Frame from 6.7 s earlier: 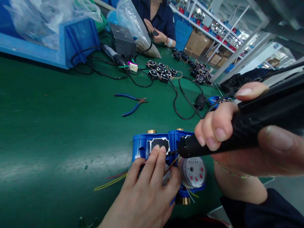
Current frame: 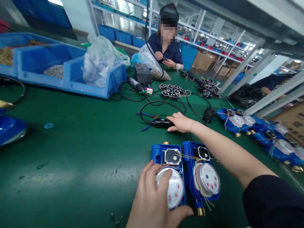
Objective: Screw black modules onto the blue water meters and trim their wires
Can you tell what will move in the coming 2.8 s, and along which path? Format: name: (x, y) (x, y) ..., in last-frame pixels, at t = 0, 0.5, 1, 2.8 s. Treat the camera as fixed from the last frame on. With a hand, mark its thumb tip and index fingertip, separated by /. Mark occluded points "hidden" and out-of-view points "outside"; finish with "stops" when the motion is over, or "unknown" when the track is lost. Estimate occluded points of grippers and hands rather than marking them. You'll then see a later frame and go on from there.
black electric screwdriver: (167, 124) (179, 124) stops
blue water meter with black module: (168, 177) (149, 188) (131, 197) hidden
blue water meter with black module: (202, 174) (200, 178) (202, 181) (239, 170)
left hand: (181, 205)/(171, 174) (136, 186)/(132, 166) (103, 204)/(125, 187) unknown
right hand: (167, 118)/(166, 115) (206, 156)/(206, 142) (206, 165)/(205, 149) (267, 179)/(234, 167)

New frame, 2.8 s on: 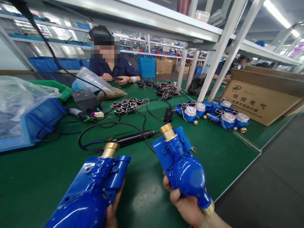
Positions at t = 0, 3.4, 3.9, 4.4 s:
blue water meter with black module: (183, 168) hidden hidden (215, 124)

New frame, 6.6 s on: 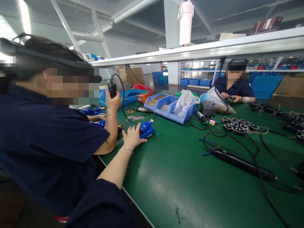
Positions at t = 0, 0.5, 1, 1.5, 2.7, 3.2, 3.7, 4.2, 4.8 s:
blue water meter without module: (143, 130) (164, 147) (220, 212) (253, 209) (281, 203) (259, 195) (247, 193) (247, 199) (250, 203)
red and grey wire cutters: outside outside outside outside outside outside (268, 175) (264, 173) (269, 171)
left hand: (146, 133)/(143, 128) (163, 153)/(161, 142) (220, 200)/(220, 209) (212, 158)/(211, 157) (274, 204)/(267, 196) outside outside outside outside

